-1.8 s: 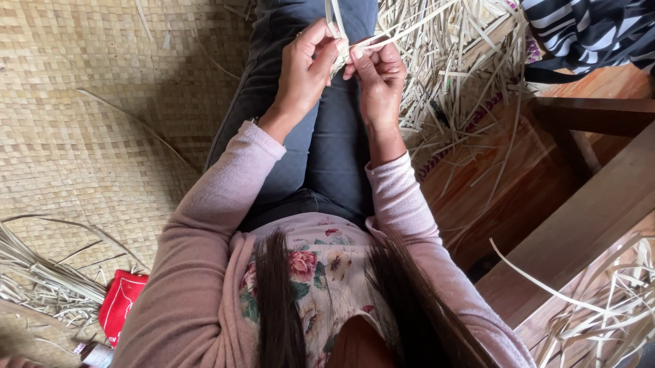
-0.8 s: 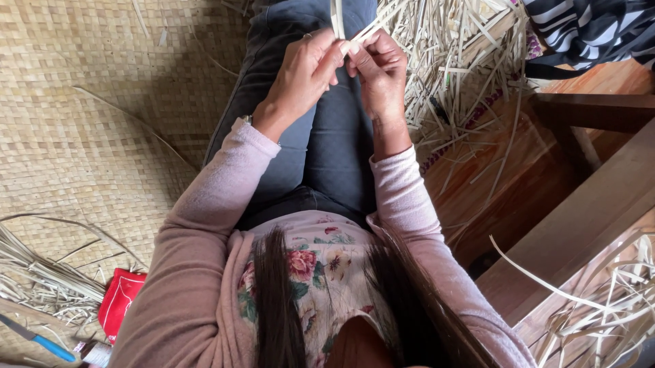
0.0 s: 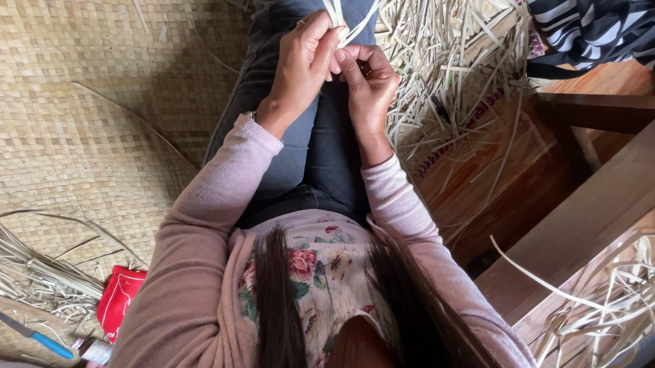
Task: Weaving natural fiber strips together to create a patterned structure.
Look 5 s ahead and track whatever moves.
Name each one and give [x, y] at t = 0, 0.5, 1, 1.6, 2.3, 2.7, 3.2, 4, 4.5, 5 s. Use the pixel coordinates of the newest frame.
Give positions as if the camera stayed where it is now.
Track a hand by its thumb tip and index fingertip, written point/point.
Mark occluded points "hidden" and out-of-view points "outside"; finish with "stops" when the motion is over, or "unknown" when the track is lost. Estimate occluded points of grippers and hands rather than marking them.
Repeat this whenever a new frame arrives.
pale fiber strip braid: [343, 38] [342, 41] [344, 41] [344, 47] [345, 42] [346, 43] [343, 40] [341, 41] [341, 45] [342, 51]
left hand: [341, 34]/[342, 34] [342, 34]/[344, 29] [345, 34]/[353, 28] [336, 49]/[344, 49] [337, 42]/[340, 37] [341, 44]/[342, 43] [341, 39]/[341, 37] [338, 39]/[339, 38] [338, 45]/[340, 39] [338, 55]/[337, 52]
right hand: [341, 54]/[342, 55] [344, 52]/[344, 52] [351, 47]/[352, 44] [356, 40]/[357, 35] [360, 38]/[358, 28] [357, 39]/[355, 34] [350, 52]/[351, 46] [350, 55]/[350, 51] [347, 55]/[343, 51] [342, 60]/[341, 55]

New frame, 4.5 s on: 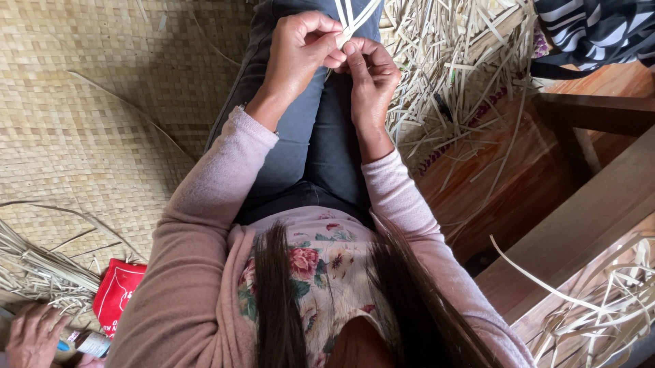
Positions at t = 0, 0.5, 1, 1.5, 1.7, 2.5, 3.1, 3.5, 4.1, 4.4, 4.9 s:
left hand: [341, 38]/[343, 32] [340, 49]/[340, 45] [338, 50]/[337, 48] [348, 41]/[345, 36] [347, 32]/[347, 32] [347, 33]/[347, 32] [346, 40]/[340, 27] [350, 35]/[348, 35] [356, 39]/[355, 39] [350, 35]/[352, 35] [352, 43]/[346, 43]
right hand: [350, 49]/[346, 44] [345, 54]/[344, 48] [357, 46]/[356, 41] [355, 39]/[353, 39] [359, 35]/[356, 37] [357, 42]/[356, 45] [353, 45]/[356, 42] [358, 43]/[361, 36] [373, 33]/[366, 37] [362, 37]/[362, 37] [363, 46]/[365, 43]

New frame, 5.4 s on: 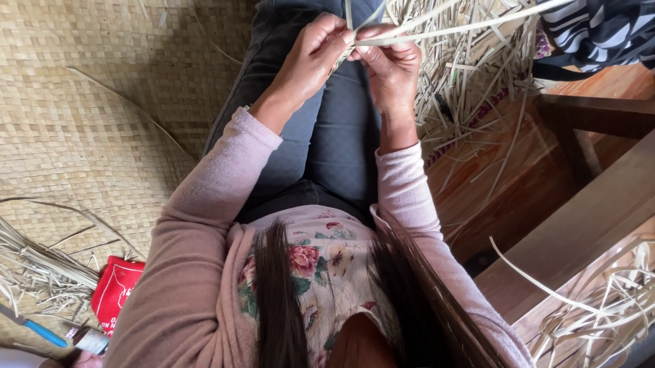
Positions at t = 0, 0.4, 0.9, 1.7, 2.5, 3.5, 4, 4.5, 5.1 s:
left hand: [353, 38]/[356, 41] [349, 30]/[349, 29] [358, 41]/[355, 38] [361, 32]/[353, 37] [363, 40]/[364, 40] [349, 47]/[345, 33] [351, 44]/[356, 36] stops
right hand: [362, 45]/[366, 34] [353, 44]/[354, 37] [364, 44]/[360, 44] [368, 40]/[368, 36] [360, 49]/[364, 36] [366, 40]/[367, 42] [363, 41]/[368, 49] [361, 51]/[363, 48] [371, 49]/[371, 44]

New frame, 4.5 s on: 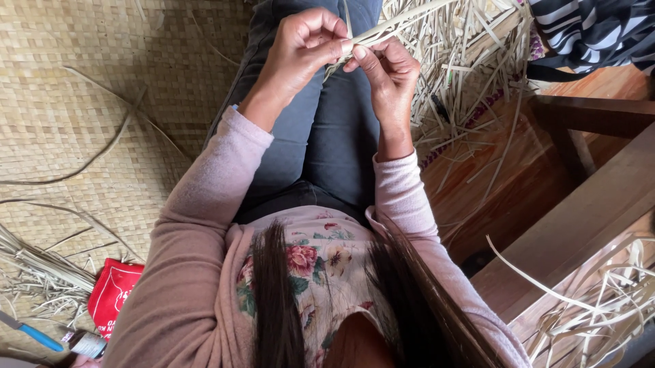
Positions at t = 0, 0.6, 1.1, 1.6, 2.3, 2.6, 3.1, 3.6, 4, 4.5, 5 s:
pale fiber strip braid: [348, 47] [349, 44] [349, 39] [349, 43] [352, 48] [360, 40] [351, 44] [358, 41] [356, 37] [356, 35] [352, 51]
left hand: [349, 47]/[346, 42] [349, 42]/[348, 38] [353, 37]/[346, 32] [348, 41]/[347, 39] [350, 41]/[352, 44] [357, 48]/[357, 41] [354, 36]/[354, 36] [355, 40]/[354, 37] [356, 30]/[351, 29] [353, 30]/[355, 28] [349, 50]/[354, 27]
right hand: [357, 52]/[359, 49] [367, 49]/[367, 44] [359, 40]/[359, 33] [357, 46]/[355, 36] [356, 51]/[361, 43] [366, 45]/[368, 44] [375, 47]/[386, 23] [370, 44]/[371, 37] [368, 44]/[375, 34] [349, 49]/[351, 47] [360, 53]/[358, 46]

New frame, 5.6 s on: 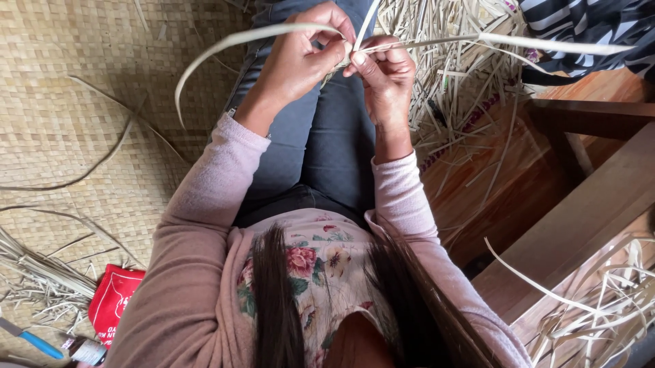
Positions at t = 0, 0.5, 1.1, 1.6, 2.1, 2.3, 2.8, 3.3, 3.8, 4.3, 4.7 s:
pale fiber strip braid: [349, 54] [353, 53] [353, 52] [352, 57] [356, 61] [356, 54] [351, 46] [349, 44] [354, 44] [358, 52] [364, 54]
left hand: [348, 48]/[351, 44] [343, 60]/[345, 47] [340, 55]/[343, 31] [353, 59]/[350, 49] [352, 72]/[348, 55] [354, 56]/[347, 51] [352, 46]/[347, 39] [350, 44]/[342, 35] [353, 45]/[348, 37] [358, 56]/[362, 45] [364, 55]/[362, 45]

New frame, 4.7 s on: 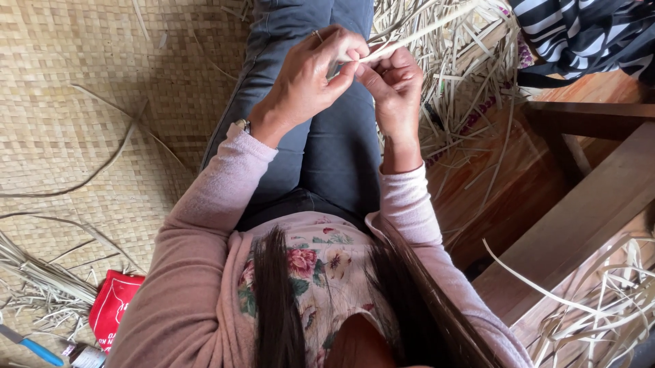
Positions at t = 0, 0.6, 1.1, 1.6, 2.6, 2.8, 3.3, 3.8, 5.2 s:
pale fiber strip braid: [359, 61] [362, 55] [356, 56] [356, 60] [360, 53] stops
left hand: [359, 62]/[357, 53] [355, 60]/[343, 38] [353, 63]/[357, 50] [357, 60]/[352, 49] [358, 72]/[349, 41] [356, 61]/[352, 58] [357, 59]/[353, 54] [353, 56]/[353, 52] [364, 42]/[355, 48]
right hand: [356, 69]/[365, 54] [363, 63]/[368, 50] [359, 62]/[362, 57] [368, 53]/[363, 51] [368, 50]/[370, 48] [370, 48]/[374, 45] [374, 45]/[373, 35] [370, 48]/[376, 35] [369, 55]/[373, 46]

